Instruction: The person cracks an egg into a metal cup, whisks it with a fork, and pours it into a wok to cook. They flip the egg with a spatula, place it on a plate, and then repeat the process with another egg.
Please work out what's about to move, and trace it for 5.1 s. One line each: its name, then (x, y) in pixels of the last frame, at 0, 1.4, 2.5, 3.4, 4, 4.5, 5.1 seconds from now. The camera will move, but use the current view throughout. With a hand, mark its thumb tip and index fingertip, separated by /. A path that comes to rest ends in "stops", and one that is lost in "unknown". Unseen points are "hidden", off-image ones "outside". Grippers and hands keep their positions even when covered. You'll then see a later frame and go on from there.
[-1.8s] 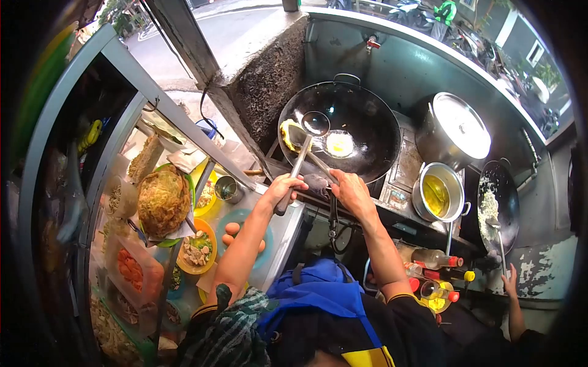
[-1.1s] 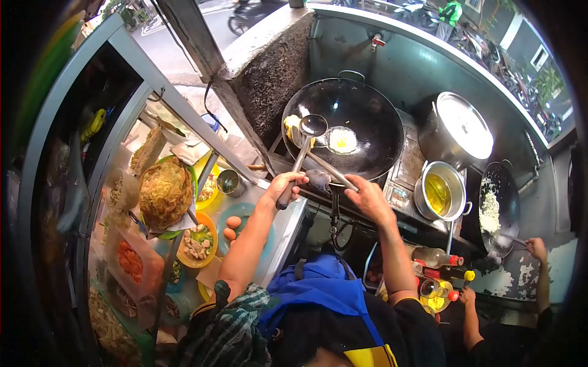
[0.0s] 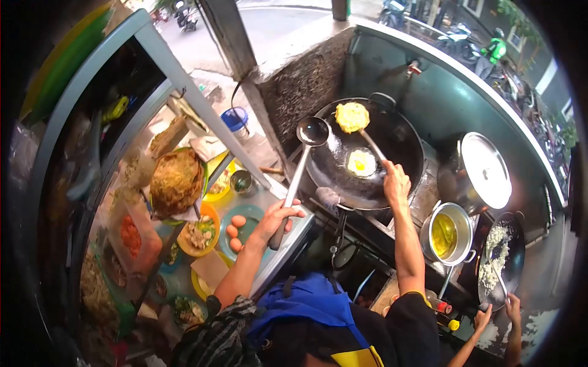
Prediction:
long-handled metal ladle: (298, 176) (248, 254) (249, 251) (276, 228) (302, 222) (283, 220) (267, 228)
long-handled metal spatula: (374, 147) (198, 280) (195, 269) (398, 237) (447, 276) (456, 272) (380, 216)
golden omelette: (352, 117) (207, 269) (212, 271) stops
left hand: (295, 211)/(298, 204) (303, 248)/(311, 245) (305, 246)/(309, 238) (295, 237)/(299, 226) (303, 234)/(307, 222) (297, 230)/(301, 219) (289, 234)/(292, 225)
right hand: (390, 174)/(386, 162) (236, 283)/(215, 281) (233, 283)/(214, 277) (417, 314)/(429, 294) (455, 298)/(455, 288) (454, 311)/(465, 298) (404, 247)/(401, 233)

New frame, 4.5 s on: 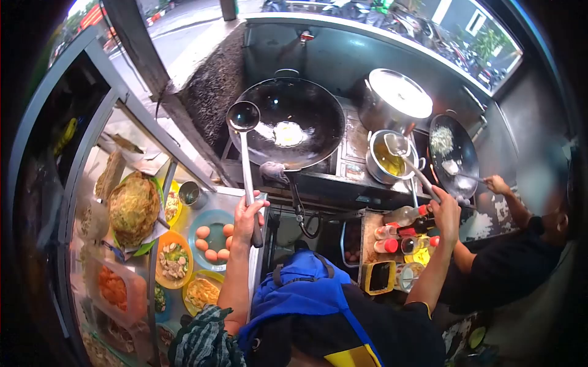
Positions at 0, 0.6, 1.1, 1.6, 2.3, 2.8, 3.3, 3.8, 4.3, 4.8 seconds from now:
long-handled metal ladle: (247, 170) (239, 176) (260, 167) (327, 166) (376, 156) (368, 175) stops
long-handled metal spatula: (415, 171) (325, 155) (360, 122) (338, 104) (329, 139) (324, 139) (312, 139) (278, 143) (300, 112) (311, 145)
small yellow omelette scrap: hidden hidden (234, 128) (234, 128) (234, 128) (234, 128) (234, 128) (234, 128) (265, 90) (246, 127)
left hand: (260, 200)/(258, 192) (255, 206)/(254, 198) (276, 205)/(269, 196) (325, 215)/(319, 201) (372, 201)/(371, 197) (304, 220)/(296, 216) (303, 230)/(297, 234) (279, 269)/(281, 269) (271, 276)/(276, 275) (274, 273)/(279, 272)
right hand: (434, 201)/(436, 186) (359, 171)/(350, 160) (384, 143)/(379, 139) (361, 131)/(359, 119) (358, 166)/(349, 161) (361, 172)/(352, 165) (347, 174)/(339, 167) (314, 145)/(305, 135) (331, 132)/(323, 122) (394, 174)/(381, 159)

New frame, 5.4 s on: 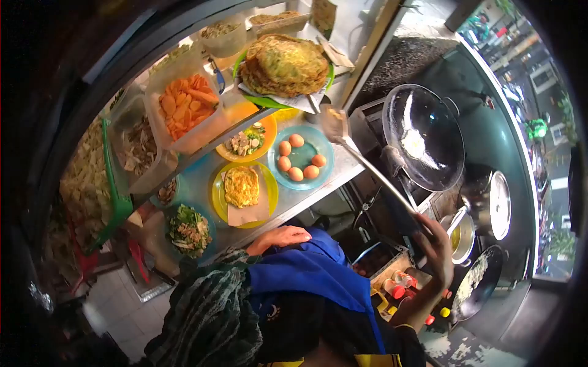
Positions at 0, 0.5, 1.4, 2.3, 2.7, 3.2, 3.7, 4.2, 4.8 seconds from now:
long-handled metal spatula: (378, 176) (347, 154) (400, 200) (350, 160) (352, 153) (452, 228) (467, 266) (467, 269) (456, 195)
small yellow omelette scrap: (336, 115) (351, 121) (377, 133) hidden hidden hidden hidden hidden hidden
left hand: (309, 239)/(310, 240) (304, 239)/(304, 239) (317, 236)/(318, 236) (331, 155)/(343, 162) (320, 144)/(344, 153) (363, 209)/(358, 201) (368, 211)/(362, 204) (368, 212)/(368, 201) (335, 227)/(335, 221)
right hand: (416, 234)/(419, 214) (364, 194)/(364, 178) (423, 262)/(429, 241) (374, 209)/(376, 190) (370, 198)/(372, 180) (448, 297)/(460, 282) (461, 291)/(465, 283) (459, 299)/(467, 293) (460, 231)/(464, 219)

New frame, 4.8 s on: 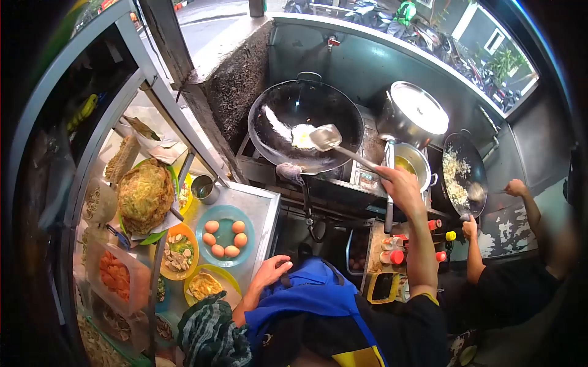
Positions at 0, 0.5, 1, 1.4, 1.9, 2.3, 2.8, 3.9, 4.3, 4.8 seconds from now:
long-handled metal spatula: (355, 157) (358, 138) (338, 140) (321, 140) (332, 142) (303, 137) (349, 136) (342, 119) (339, 118) (342, 140)
left hand: (290, 265)/(289, 259) (284, 275)/(284, 269) (278, 272)/(276, 264) (278, 273)/(275, 265) (276, 270)/(274, 264) stops
right hand: (387, 179)/(382, 167) (384, 137)/(376, 134) (360, 131)/(348, 126) (339, 136)/(332, 130) (351, 134)/(343, 130) (329, 136)/(324, 131) (372, 126)/(360, 120) (358, 114)/(350, 113) (362, 114)/(353, 112) (367, 123)/(357, 119)

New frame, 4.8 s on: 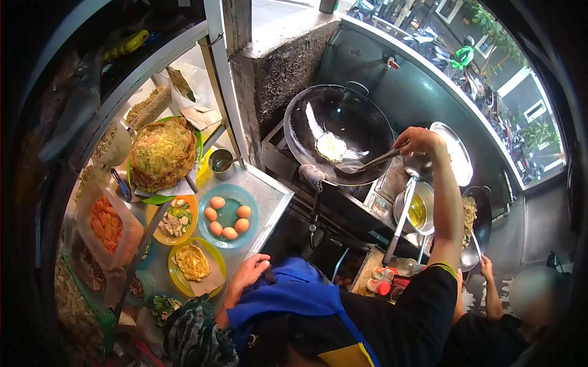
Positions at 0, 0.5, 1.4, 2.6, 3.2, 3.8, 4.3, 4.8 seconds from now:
long-handled metal spatula: (375, 162) (367, 161) (346, 148) (369, 153) (353, 121) (349, 168) (348, 179) (348, 179)
white fried egg: (331, 147) (331, 147) (335, 121) (345, 146) (331, 145) stops
left hand: (268, 263)/(268, 258) (266, 264)/(267, 258) (266, 261)/(267, 257) (268, 271)/(269, 260) (262, 269)/(269, 264) (261, 267)/(263, 265) (247, 288)/(249, 285) (189, 304)/(160, 287)
right hand: (403, 155)/(395, 148) (393, 157)/(386, 150) (353, 172)/(355, 163) (392, 158)/(386, 150) (374, 128)/(370, 123) (343, 195)/(346, 187) (310, 227)/(307, 223) (302, 235)/(295, 231)

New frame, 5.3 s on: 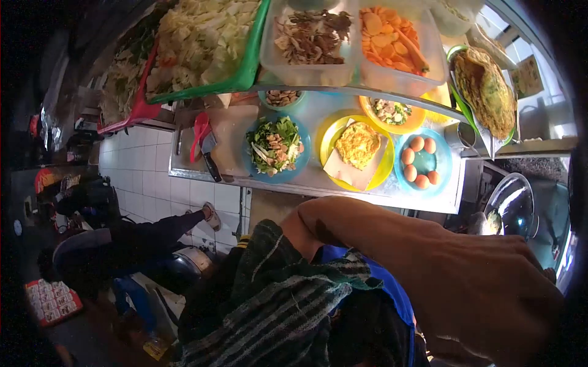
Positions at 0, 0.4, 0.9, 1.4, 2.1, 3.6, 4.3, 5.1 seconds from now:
left hand: (489, 356)/(518, 342) outside (235, 361)/outside unknown
right hand: (403, 228)/(404, 219) (390, 218)/(390, 208) (374, 208)/(371, 200) (364, 202)/(359, 196) (369, 207)/(363, 202) (399, 265)/(406, 258) (469, 284)/(471, 281) (494, 268)/(491, 265)

